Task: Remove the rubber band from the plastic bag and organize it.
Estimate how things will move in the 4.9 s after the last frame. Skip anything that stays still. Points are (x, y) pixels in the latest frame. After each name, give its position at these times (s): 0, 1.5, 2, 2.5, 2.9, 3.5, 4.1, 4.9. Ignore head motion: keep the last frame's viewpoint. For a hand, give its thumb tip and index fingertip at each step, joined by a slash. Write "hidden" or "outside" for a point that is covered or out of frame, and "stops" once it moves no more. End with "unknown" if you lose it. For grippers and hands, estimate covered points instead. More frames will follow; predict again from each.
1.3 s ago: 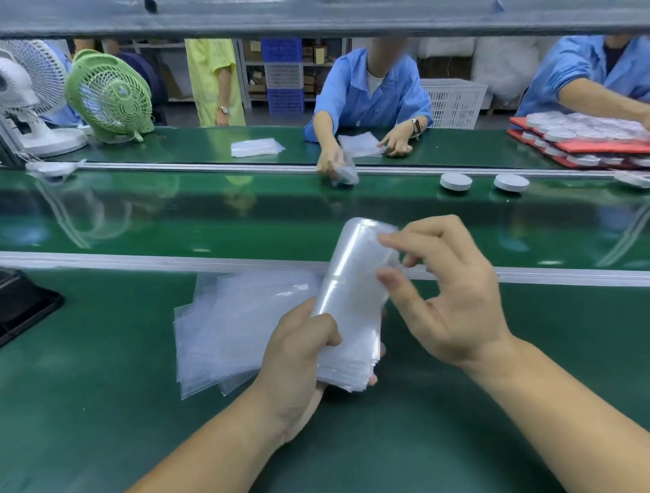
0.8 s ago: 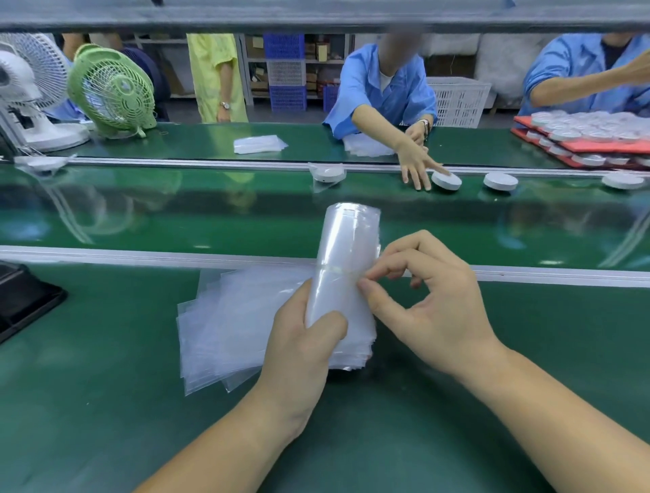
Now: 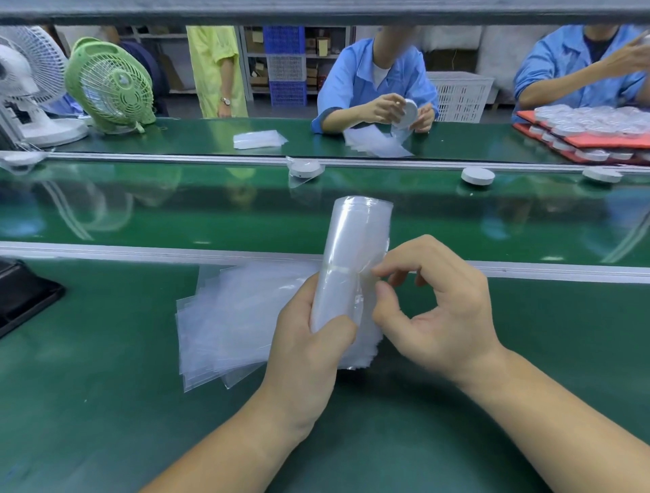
bundle of clear plastic bags: (352, 283) (376, 294) (339, 281) (360, 290) (376, 295) (343, 290) (363, 292) (349, 282)
thin pale rubber band: (352, 269) (389, 260) (339, 264) (370, 259) (399, 261) (344, 274) (369, 267) (350, 252)
left hand: (355, 328)/(374, 298) (362, 334)/(374, 329) (350, 308)/(351, 276) (364, 324)/(368, 294) (371, 325)/(378, 307) (347, 314)/(335, 299) (362, 325)/(350, 305) (355, 307)/(389, 289)
right hand: (386, 281)/(380, 275) (423, 224)/(408, 238) (352, 281)/(355, 274) (408, 235)/(407, 243) (438, 218)/(435, 227) (355, 291)/(362, 296) (396, 271)/(405, 276) (384, 270)/(376, 268)

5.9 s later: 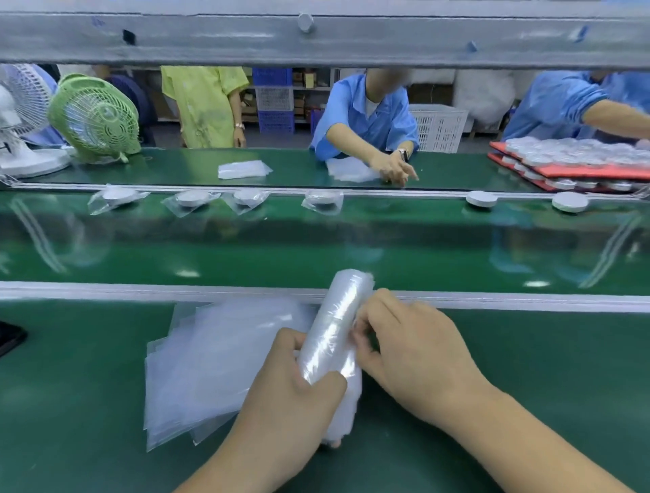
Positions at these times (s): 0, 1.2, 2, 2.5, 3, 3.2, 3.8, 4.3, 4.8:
bundle of clear plastic bags: (333, 351) (327, 344) (342, 363) (316, 319) (321, 336) (333, 343) (356, 357) (377, 352) (352, 356)
thin pale rubber band: (341, 321) (337, 322) (354, 328) (509, 260) (535, 319) outside hidden hidden hidden
left hand: (333, 377)/(321, 355) (319, 371)/(310, 350) (331, 381)/(326, 363) (302, 366)/(312, 329) (327, 356)/(327, 341) (339, 366)/(337, 344) (356, 341)/(330, 325) (432, 432)/(395, 313) (351, 329)/(321, 292)
right hand: (359, 330)/(372, 336) (350, 323)/(364, 324) (381, 310)/(386, 320) (516, 242)/(512, 258) (566, 301)/(555, 319) outside (360, 343)/(320, 356) (402, 317)/(350, 343) (376, 334)/(353, 340)

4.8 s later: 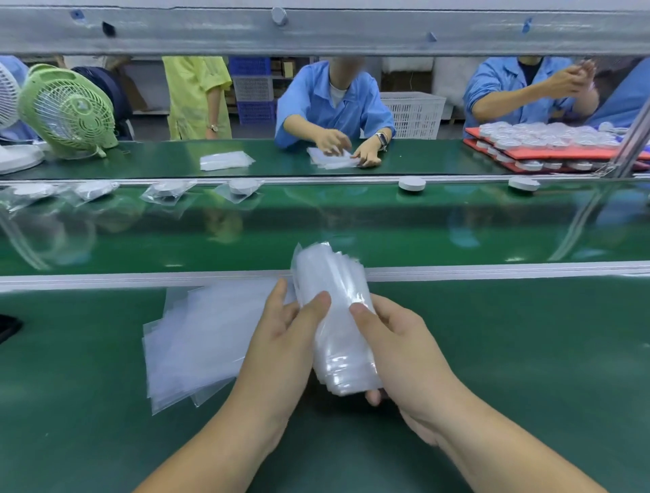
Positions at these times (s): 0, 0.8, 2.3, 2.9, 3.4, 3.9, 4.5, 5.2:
bundle of clear plastic bags: (335, 319) (311, 313) (325, 322) (329, 333) (333, 332) (324, 326) (327, 324) (335, 333)
left hand: (332, 294)/(305, 266) (337, 302)/(316, 280) (333, 304)/(356, 310) (307, 317)/(352, 306) (320, 327)/(355, 311) (344, 315)/(342, 305) (329, 304)/(347, 310) (327, 312)/(347, 310)
right hand: (356, 300)/(335, 305) (316, 326)/(324, 284) (342, 313)/(334, 286) (360, 323)/(359, 272) (382, 317)/(350, 301) (297, 407)/(309, 311) (343, 322)/(326, 335) (352, 317)/(349, 361)

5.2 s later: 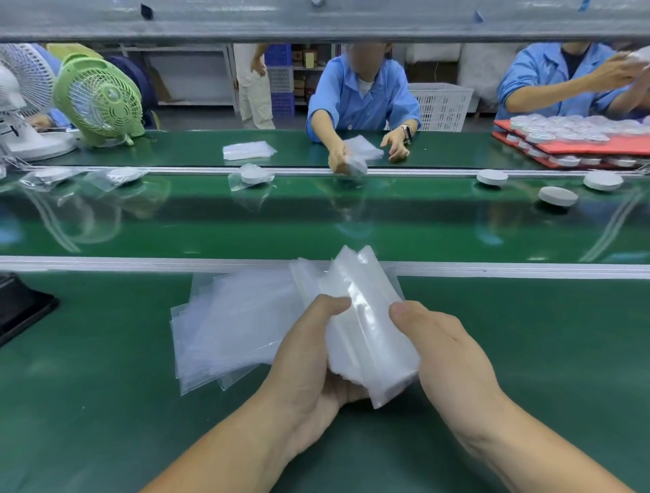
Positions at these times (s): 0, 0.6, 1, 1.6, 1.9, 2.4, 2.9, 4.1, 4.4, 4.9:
left hand: (356, 303)/(375, 302) (357, 320)/(381, 321) (347, 332)/(371, 320) (341, 335)/(369, 311) (345, 325)/(372, 304) (359, 316)/(375, 308) (360, 279)/(387, 302) (349, 320)/(355, 310) (345, 316)/(355, 308) (364, 320)/(366, 302)
right hand: (382, 310)/(379, 354) (367, 328)/(363, 309) (392, 312)/(370, 304) (404, 322)/(372, 319) (413, 314)/(381, 302) (405, 287)/(380, 321) (387, 306)/(374, 314) (383, 328)/(352, 312) (357, 344)/(363, 300) (374, 330)/(370, 285)

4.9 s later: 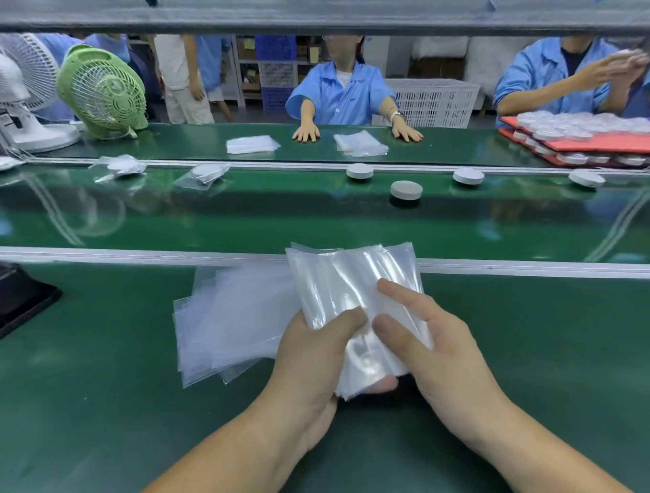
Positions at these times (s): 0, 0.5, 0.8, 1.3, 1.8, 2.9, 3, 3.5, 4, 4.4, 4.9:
bundle of clear plastic bags: (360, 315) (360, 319) (360, 322) (365, 321) (366, 327) (366, 330) (366, 330) (362, 333) (358, 333) (358, 327) (381, 339)
left hand: (368, 316)/(371, 297) (361, 316)/(356, 300) (370, 297)/(370, 299) (369, 302)/(367, 297) (377, 306)/(368, 297) (350, 313)/(363, 303) (349, 314)/(360, 302) (332, 305)/(361, 316) (332, 308)/(354, 314) (342, 322)/(350, 317) (364, 331)/(376, 313)
right hand: (379, 325)/(375, 280) (405, 307)/(374, 318) (391, 314)/(369, 343) (394, 310)/(367, 302) (374, 323)/(366, 324) (392, 295)/(362, 318) (396, 290)/(368, 319) (406, 306)/(409, 269) (333, 358)/(343, 331) (335, 355)/(332, 352) (393, 297)/(391, 314)

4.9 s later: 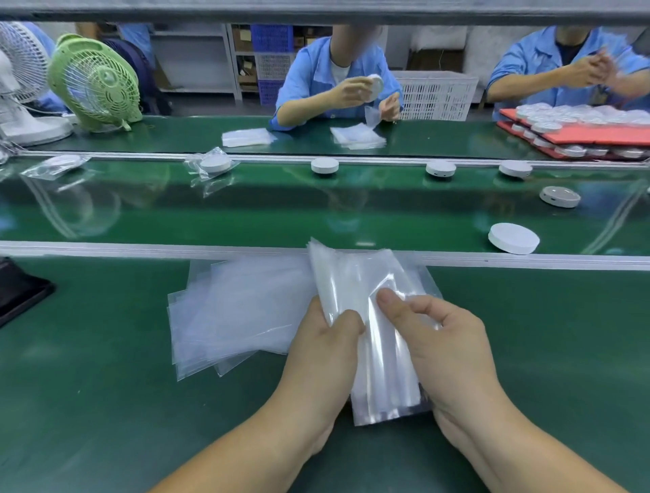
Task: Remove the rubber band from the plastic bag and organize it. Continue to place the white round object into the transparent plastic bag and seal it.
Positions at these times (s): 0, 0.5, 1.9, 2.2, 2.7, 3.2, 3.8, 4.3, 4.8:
bundle of clear plastic bags: (376, 330) (370, 326) (376, 322) (371, 323) (330, 281) (265, 296) (267, 300) (254, 303) (266, 294)
white round plastic disc: (514, 238) (514, 238) (514, 238) (514, 238) (514, 238) (514, 238) (514, 238) (514, 238) (287, 225)
left hand: (359, 322)/(371, 305) (362, 294)/(368, 284) (366, 287)/(376, 286) (407, 302)/(393, 285) (303, 275)/(320, 269) (239, 303)/(165, 242) (243, 299)/(206, 303) (244, 296)/(227, 261) (236, 307)/(215, 312)
right hand: (387, 289)/(386, 306) (396, 287)/(376, 304) (409, 277)/(383, 291) (385, 294)/(380, 295) (340, 236)/(340, 243) (247, 260)/(248, 264) (250, 243)/(229, 239) (236, 269)/(227, 271) (285, 246)/(297, 222)

